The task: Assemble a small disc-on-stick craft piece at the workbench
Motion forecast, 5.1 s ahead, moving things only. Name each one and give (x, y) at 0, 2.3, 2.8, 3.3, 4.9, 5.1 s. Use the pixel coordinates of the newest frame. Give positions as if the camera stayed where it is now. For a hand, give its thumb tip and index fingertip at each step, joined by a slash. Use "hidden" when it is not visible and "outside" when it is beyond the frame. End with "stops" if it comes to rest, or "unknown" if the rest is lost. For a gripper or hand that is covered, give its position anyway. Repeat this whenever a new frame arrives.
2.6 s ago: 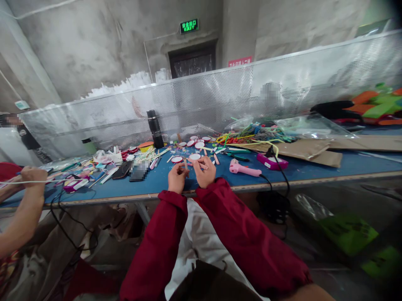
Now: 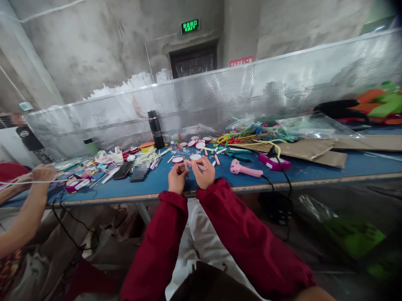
right hand: (194, 162)/(195, 166) (191, 174)/(194, 175) (192, 173)/(195, 174) (189, 171)/(193, 168) (196, 166)/(195, 169) (195, 166)/(195, 169)

